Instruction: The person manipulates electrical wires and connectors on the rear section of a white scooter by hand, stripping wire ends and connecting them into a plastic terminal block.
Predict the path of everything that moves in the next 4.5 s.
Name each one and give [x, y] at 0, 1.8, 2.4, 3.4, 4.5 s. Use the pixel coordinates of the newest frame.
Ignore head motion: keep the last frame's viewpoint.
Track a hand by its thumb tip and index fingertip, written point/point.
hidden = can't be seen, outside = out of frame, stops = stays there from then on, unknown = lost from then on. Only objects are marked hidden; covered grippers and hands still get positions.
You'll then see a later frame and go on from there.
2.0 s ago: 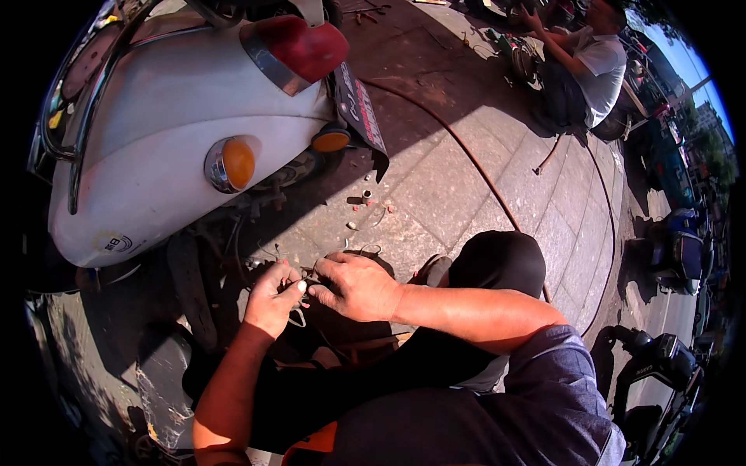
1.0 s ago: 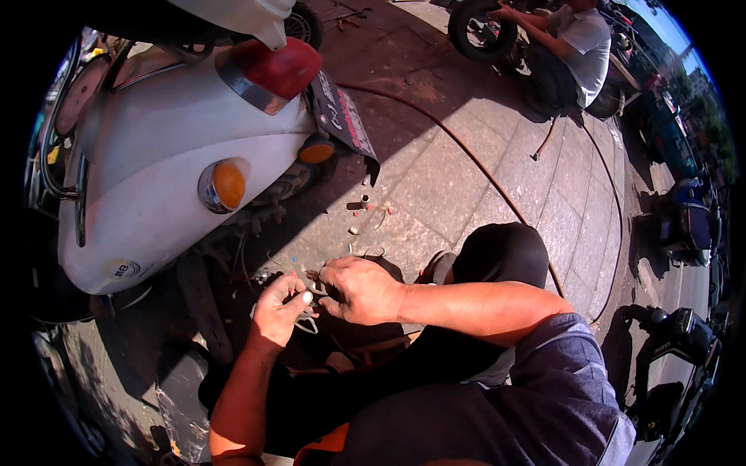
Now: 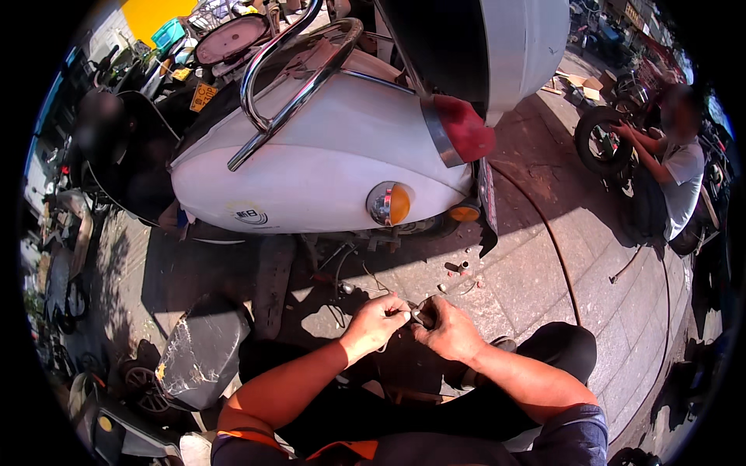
wire bundle with plastic connector: [414, 316] [411, 319] [402, 324] [409, 320] [395, 326]
right hand: [413, 329]/[427, 310] [418, 337]/[423, 332] [411, 330]/[413, 323] [414, 328]/[422, 324] [401, 343]/[410, 328]

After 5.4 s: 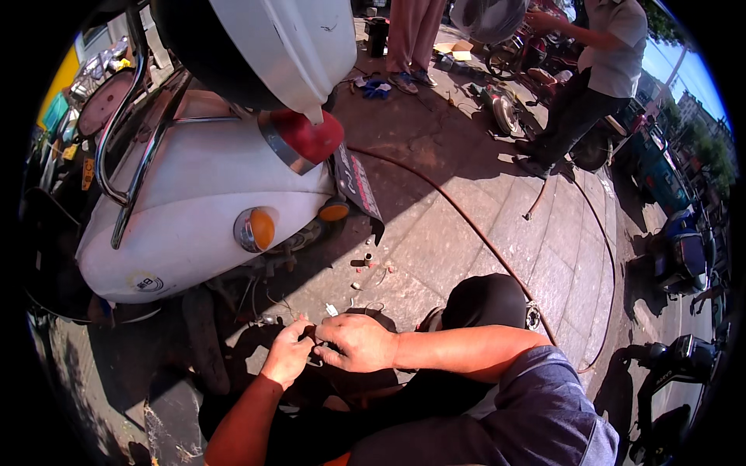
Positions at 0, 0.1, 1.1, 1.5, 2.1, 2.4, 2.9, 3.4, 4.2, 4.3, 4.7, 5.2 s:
right hand: [323, 355]/[322, 339] [323, 355]/[322, 340] [323, 354]/[320, 334] [325, 347]/[317, 328] [331, 341]/[322, 326] [328, 338]/[327, 325] [326, 336]/[330, 329] [326, 338]/[319, 320] [328, 342]/[326, 328] [331, 343]/[323, 324] [333, 340]/[327, 327] [332, 340]/[330, 327]

